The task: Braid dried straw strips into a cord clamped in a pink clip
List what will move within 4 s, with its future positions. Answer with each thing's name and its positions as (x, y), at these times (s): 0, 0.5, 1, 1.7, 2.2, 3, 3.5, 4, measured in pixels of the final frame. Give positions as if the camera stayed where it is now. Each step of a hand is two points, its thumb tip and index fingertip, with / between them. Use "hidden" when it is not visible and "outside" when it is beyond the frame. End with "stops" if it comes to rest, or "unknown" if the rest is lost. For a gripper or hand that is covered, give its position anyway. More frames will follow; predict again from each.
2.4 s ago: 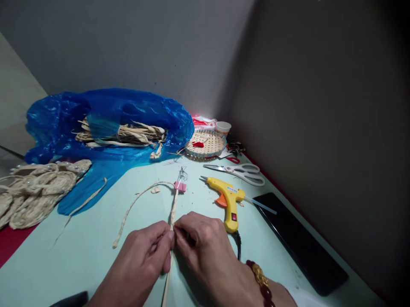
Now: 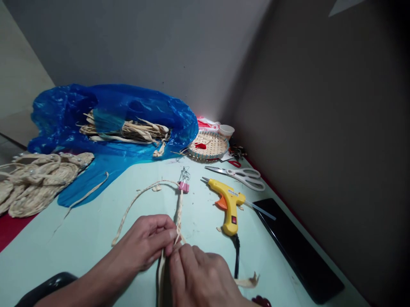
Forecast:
left hand: (183, 233)/(174, 243) (180, 232)/(174, 239) (172, 232)/(171, 245) (179, 237)/(176, 259) (169, 263)/(186, 253) (176, 226)/(169, 227) (173, 236)/(175, 219) (176, 236)/(170, 229)
right hand: (178, 264)/(168, 261) (177, 232)/(176, 240) (176, 228)/(168, 233) (181, 228)/(179, 256) (179, 232)/(172, 250) (181, 235)/(168, 248) (177, 231)/(166, 249) (177, 234)/(173, 256)

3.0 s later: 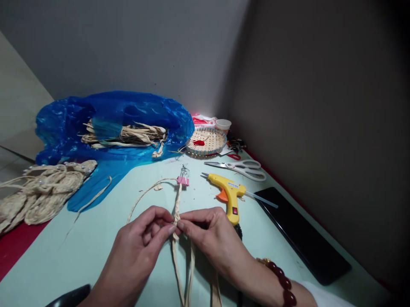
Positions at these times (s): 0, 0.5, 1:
left hand: (177, 220)/(171, 222) (174, 230)/(176, 214) (178, 230)/(171, 224)
right hand: (181, 228)/(170, 241) (178, 225)/(168, 242) (178, 227)/(175, 248)

